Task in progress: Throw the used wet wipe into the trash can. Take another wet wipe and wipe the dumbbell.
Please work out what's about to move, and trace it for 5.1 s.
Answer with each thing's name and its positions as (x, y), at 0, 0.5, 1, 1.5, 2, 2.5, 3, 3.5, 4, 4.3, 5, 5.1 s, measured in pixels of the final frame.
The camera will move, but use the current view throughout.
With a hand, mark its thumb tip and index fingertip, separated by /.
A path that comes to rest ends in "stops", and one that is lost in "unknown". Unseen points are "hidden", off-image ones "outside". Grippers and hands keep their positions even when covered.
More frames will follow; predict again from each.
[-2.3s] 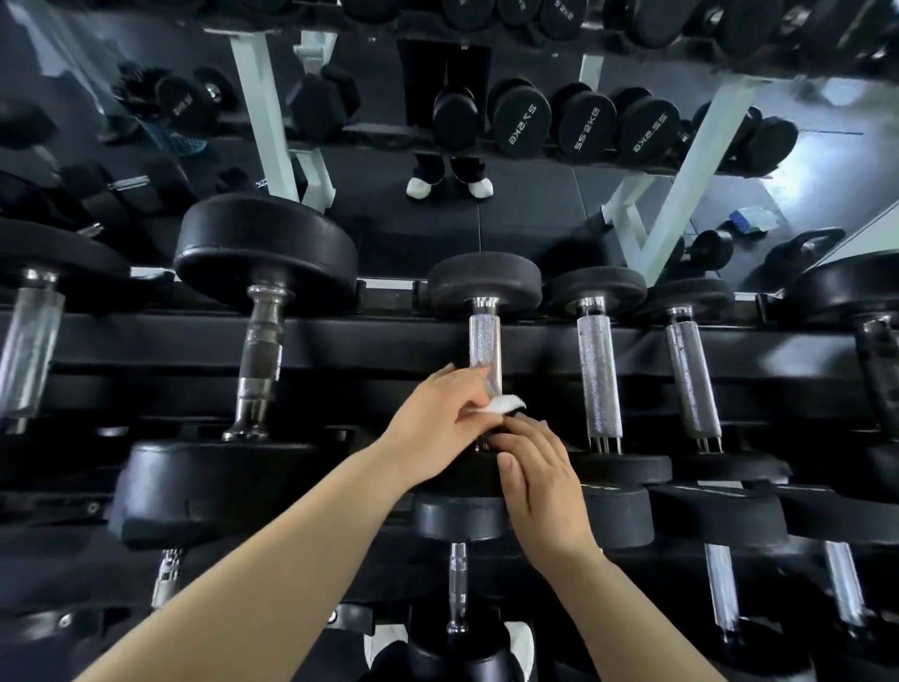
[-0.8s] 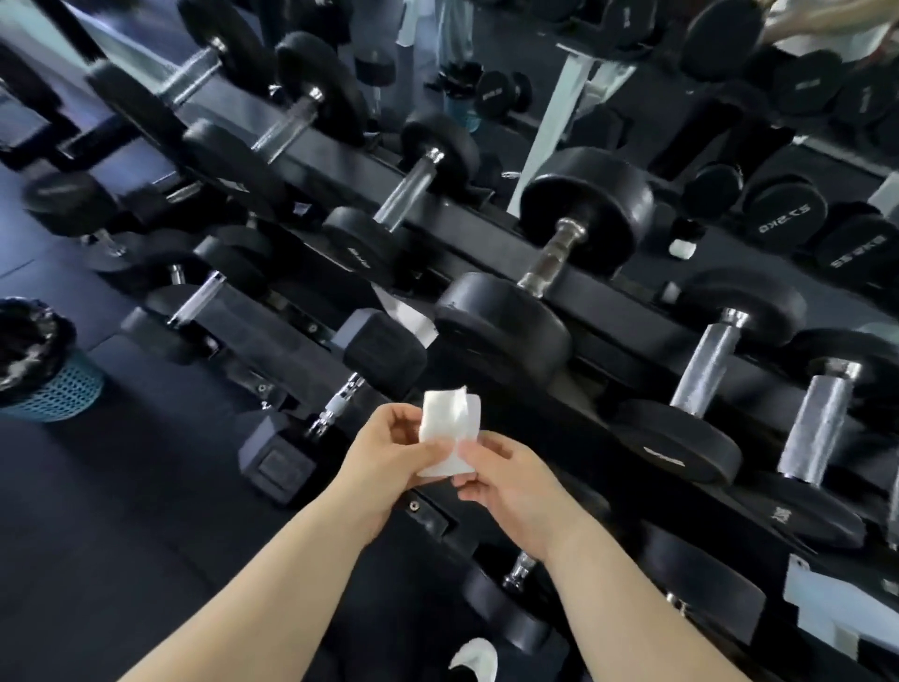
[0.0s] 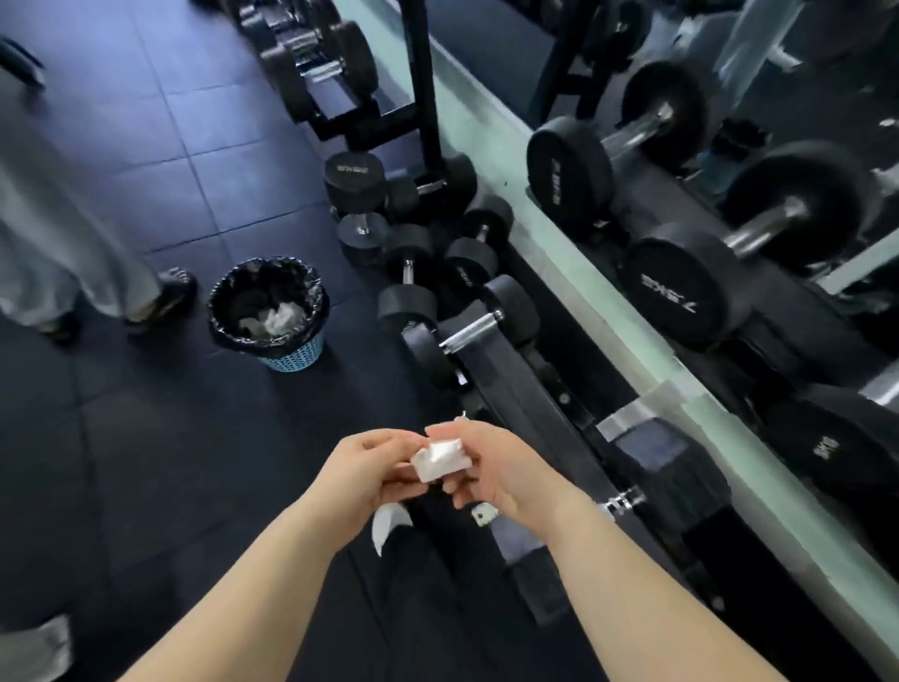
white wet wipe: (441, 460) (323, 313) (282, 310) (282, 310) hidden hidden hidden hidden hidden hidden hidden hidden
left hand: (420, 447)/(440, 450) (223, 256)/(226, 246) (150, 237)/(153, 229) (305, 186)/(306, 180) outside outside unknown
right hand: (435, 436)/(419, 444) (297, 254)/(294, 246) (253, 262)/(267, 254) (361, 252)/(362, 248) outside unknown

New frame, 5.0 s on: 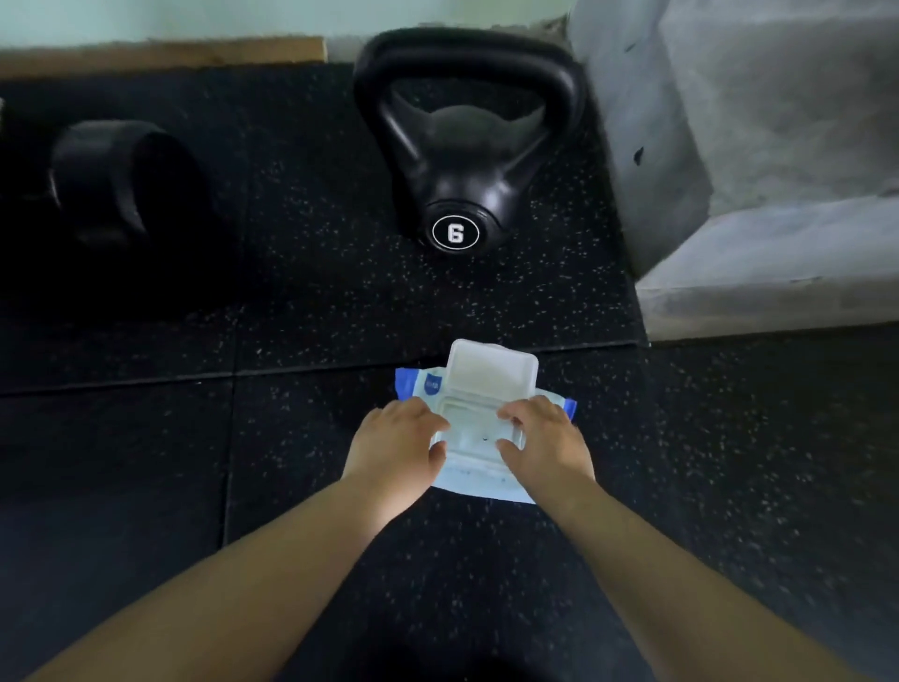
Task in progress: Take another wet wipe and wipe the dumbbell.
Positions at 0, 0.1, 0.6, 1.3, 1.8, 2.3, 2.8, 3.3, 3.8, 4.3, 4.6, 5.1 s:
white wet wipe: hidden hidden hidden (493, 433) (537, 400) (677, 415) (674, 420) hidden hidden hidden hidden hidden
left hand: (452, 421)/(456, 398) (474, 423)/(458, 402) (451, 417)/(447, 429) (440, 424)/(443, 438) (436, 422)/(424, 451) (474, 417)/(474, 408) (486, 428)/(473, 399) unknown
right hand: (495, 427)/(493, 397) (494, 431)/(491, 408) (481, 454)/(481, 433) (473, 425)/(475, 442) (591, 340)/(598, 362) (795, 282)/(782, 264) (750, 301)/(751, 310) unknown

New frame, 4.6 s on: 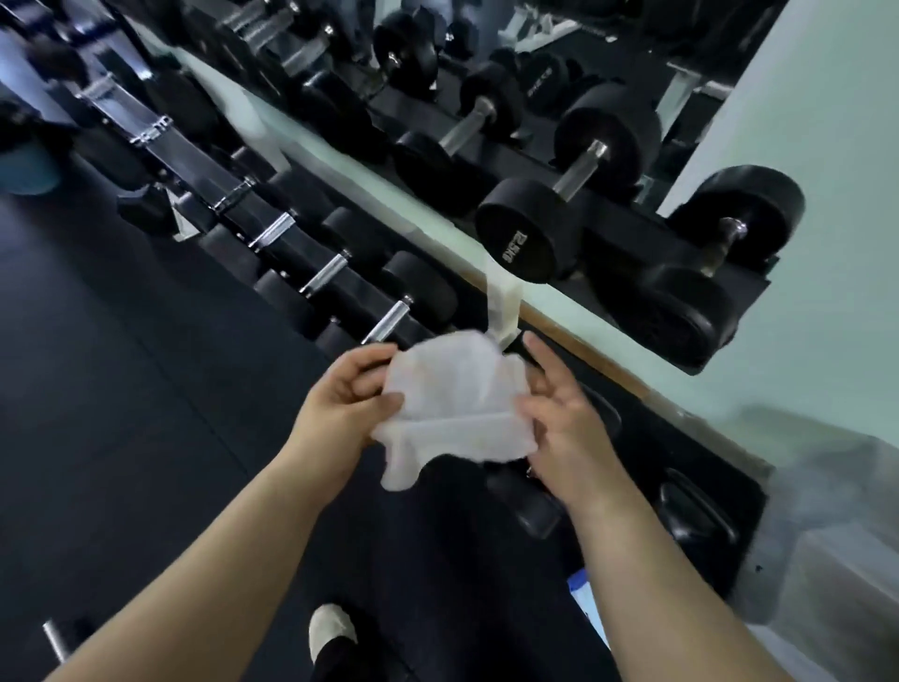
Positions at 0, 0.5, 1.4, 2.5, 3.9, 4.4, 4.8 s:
white wet wipe: (452, 404) (246, 258) (28, 77) outside outside outside outside
left hand: (399, 401)/(403, 357) (219, 227)/(207, 210) outside outside outside outside outside
right hand: (505, 402)/(510, 333) (309, 253)/(286, 220) (33, 70)/(19, 60) outside outside outside outside

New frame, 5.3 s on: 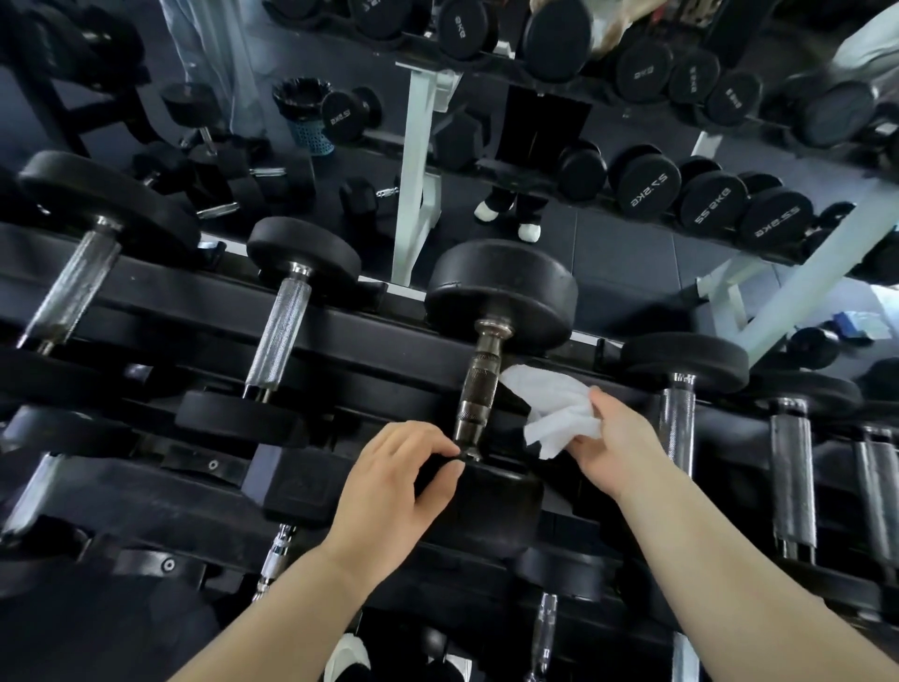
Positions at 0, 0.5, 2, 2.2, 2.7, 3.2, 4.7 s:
white wet wipe: (553, 406) (461, 409) (467, 342) (447, 394) (475, 393) (405, 374) (457, 406)
left hand: (460, 463)/(461, 452) (457, 462)/(458, 450) (456, 459)/(457, 450) (460, 462)/(459, 450) (461, 403)/(447, 412) (426, 381)/(418, 397) (458, 385)/(475, 378)
right hand: (580, 385)/(554, 388) (480, 393)/(464, 387) (483, 383)/(462, 391) (463, 403)/(433, 399) (463, 401)/(455, 384) (487, 446)/(462, 448) (504, 451)/(472, 457)

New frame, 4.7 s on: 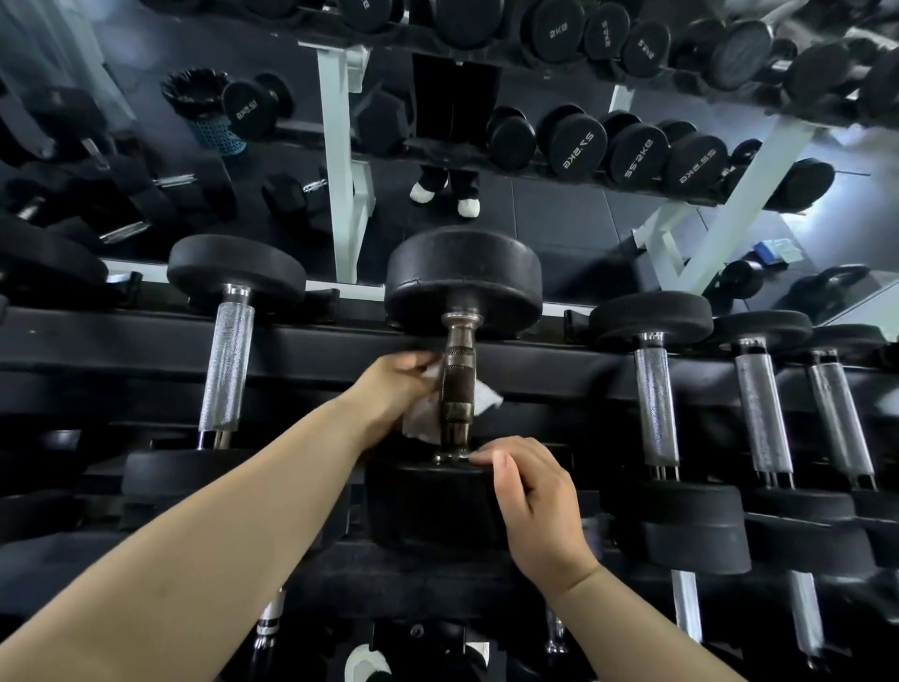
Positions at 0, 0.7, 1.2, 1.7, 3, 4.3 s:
white wet wipe: (438, 405) (429, 398) (393, 405) (296, 430) (162, 444) (189, 358)
left hand: (436, 383)/(452, 372) (429, 408)/(427, 362) (385, 395)/(357, 336) (266, 432)/(263, 451) (153, 395)/(126, 391) (165, 463)/(190, 445)
right hand: (500, 446)/(466, 458) (498, 448)/(465, 459) (418, 377)/(406, 363) (318, 374)/(290, 395) (175, 400)/(161, 373) (226, 361)/(211, 370)

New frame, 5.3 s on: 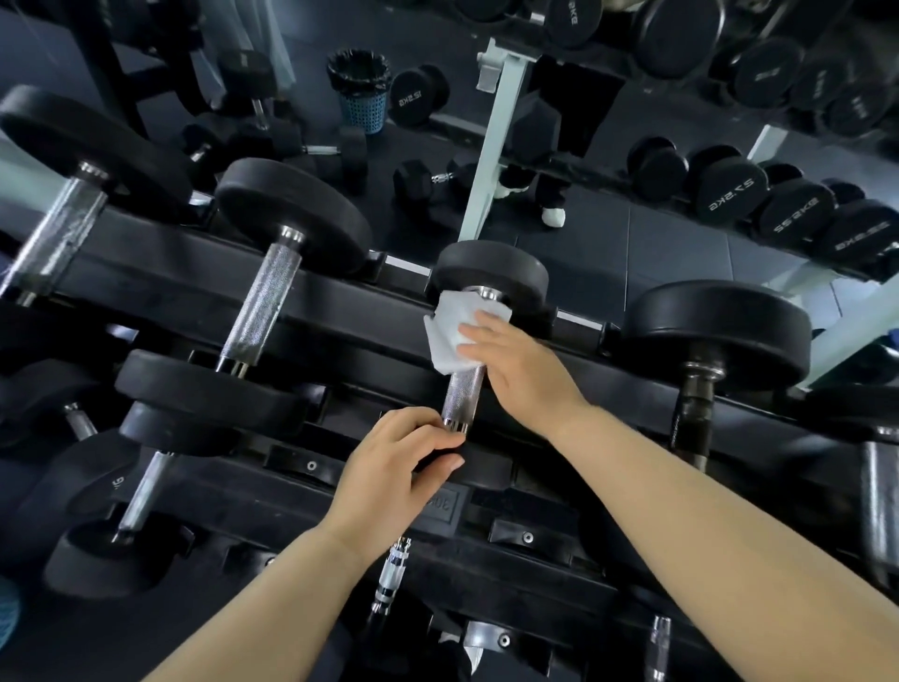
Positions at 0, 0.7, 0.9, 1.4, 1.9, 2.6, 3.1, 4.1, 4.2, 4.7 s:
white wet wipe: (458, 329) (512, 344) (484, 362) (483, 372) (492, 399) (446, 341) (441, 389) (448, 344) (438, 372) (437, 383)
left hand: (456, 451)/(464, 437) (459, 452)/(466, 428) (457, 450)/(462, 425) (455, 451)/(463, 426) (459, 448)/(464, 428) (458, 451)/(462, 421) (439, 424)/(412, 368) (452, 335)/(473, 319) (440, 368)/(463, 342) (446, 387)/(470, 364)
right hand: (497, 362)/(464, 354) (513, 340)/(513, 333) (480, 352)/(480, 356) (474, 373)/(476, 374) (492, 391)/(482, 375) (449, 341)/(441, 348) (427, 388)/(434, 400) (445, 481)/(452, 422) stops

